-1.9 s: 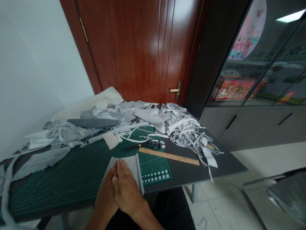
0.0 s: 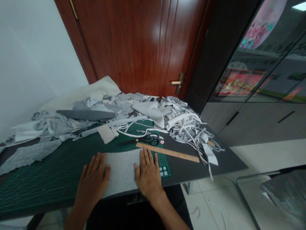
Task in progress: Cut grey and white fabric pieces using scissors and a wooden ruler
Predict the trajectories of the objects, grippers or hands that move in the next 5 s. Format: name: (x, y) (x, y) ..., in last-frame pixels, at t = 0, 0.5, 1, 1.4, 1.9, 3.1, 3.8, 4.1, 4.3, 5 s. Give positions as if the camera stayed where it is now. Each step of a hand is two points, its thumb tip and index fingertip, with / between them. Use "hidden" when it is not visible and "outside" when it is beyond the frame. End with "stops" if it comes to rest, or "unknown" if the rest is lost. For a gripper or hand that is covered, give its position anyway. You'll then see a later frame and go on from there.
light grey rectangular fabric piece: (121, 172) (120, 173) (119, 173) (117, 174) (118, 172) (130, 169) (127, 161) (127, 171) (127, 175) (124, 174)
left hand: (107, 166)/(104, 156) (103, 167)/(98, 157) (104, 167)/(97, 157) (103, 167)/(100, 160) unknown
right hand: (136, 164)/(141, 151) (139, 166)/(146, 153) (148, 167)/(148, 155) (167, 157)/(163, 150) (132, 160)/(135, 158) (145, 160)/(143, 159) (143, 155)/(145, 143) (152, 170)/(140, 173) (161, 180)/(146, 179) (179, 159)/(172, 150)

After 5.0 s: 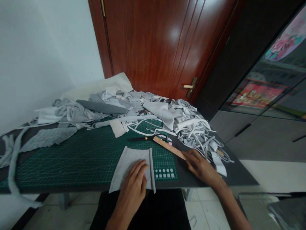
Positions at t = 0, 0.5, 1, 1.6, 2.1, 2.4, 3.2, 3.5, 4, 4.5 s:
wooden ruler: (178, 153) (162, 160) (157, 157) (148, 156) (149, 154) (151, 152) (144, 154) stops
left hand: (142, 175)/(149, 165) (141, 177)/(154, 167) (141, 178)/(154, 167) (141, 178)/(154, 167) (123, 173)/(123, 164) (123, 173)/(121, 163) (126, 169)/(134, 160) (135, 158)/(140, 150) stops
right hand: (186, 162)/(180, 153) (172, 166)/(162, 159) (159, 161)/(154, 162) (152, 160)/(142, 157) (154, 158)/(143, 155) (156, 157)/(145, 154) (150, 159)/(139, 157) (149, 158)/(139, 156) (138, 195)/(131, 188) (149, 173)/(148, 159)

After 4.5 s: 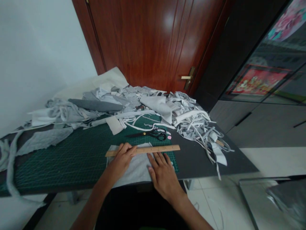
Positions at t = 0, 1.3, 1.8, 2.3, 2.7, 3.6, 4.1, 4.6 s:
right hand: (149, 168)/(147, 154) (152, 175)/(146, 162) (130, 175)/(134, 156) (136, 163)/(138, 150) (150, 159)/(152, 147) (152, 165)/(152, 153) (140, 159)/(142, 147) (158, 157)/(160, 149)

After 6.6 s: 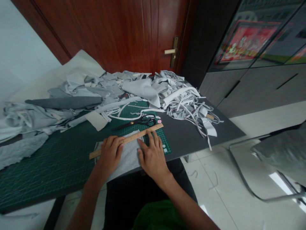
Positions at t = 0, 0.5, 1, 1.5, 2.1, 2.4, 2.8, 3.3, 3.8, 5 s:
left hand: (122, 144)/(125, 140) (122, 144)/(124, 140) (122, 144)/(124, 143) (122, 145)/(125, 142) (121, 145)/(125, 140) (121, 145)/(123, 141) (121, 146)/(126, 142) (123, 150)/(132, 142) (125, 154)/(133, 142) (130, 159)/(130, 142)
right hand: (139, 150)/(138, 139) (141, 149)/(145, 135) (142, 137)/(132, 133) (138, 140)/(140, 134) (143, 138)/(141, 133) (143, 137)/(142, 133) (144, 137)/(143, 133) (145, 137)/(143, 133) (145, 138)/(142, 133) (159, 125)/(162, 127)

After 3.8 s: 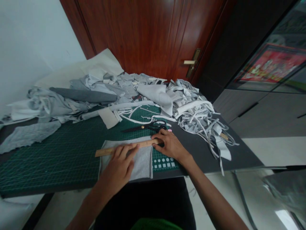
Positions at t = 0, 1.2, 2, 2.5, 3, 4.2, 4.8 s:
pink tailor's chalk: hidden hidden (167, 138) (109, 142) (100, 146) hidden hidden
left hand: (131, 158)/(141, 147) (136, 165)/(139, 147) (137, 165)/(138, 146) (137, 166)/(139, 154) (137, 166)/(138, 159) (136, 165)/(138, 158) (136, 166)/(139, 156)
right hand: (153, 145)/(151, 139) (170, 134)/(172, 136) (166, 138)/(168, 139) (109, 143)/(109, 144) (101, 146)/(101, 148) (109, 142)/(111, 146) (118, 141)/(118, 143)

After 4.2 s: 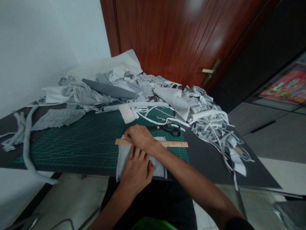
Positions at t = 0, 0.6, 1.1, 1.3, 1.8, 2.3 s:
left hand: (151, 162)/(152, 155) (151, 162)/(153, 153) (151, 160)/(153, 148) (151, 160)/(153, 147) stops
right hand: (128, 135)/(128, 139) (136, 135)/(135, 138) (143, 138)/(142, 139) (146, 137)/(145, 139) (155, 136)/(154, 138) (171, 138)/(171, 141)

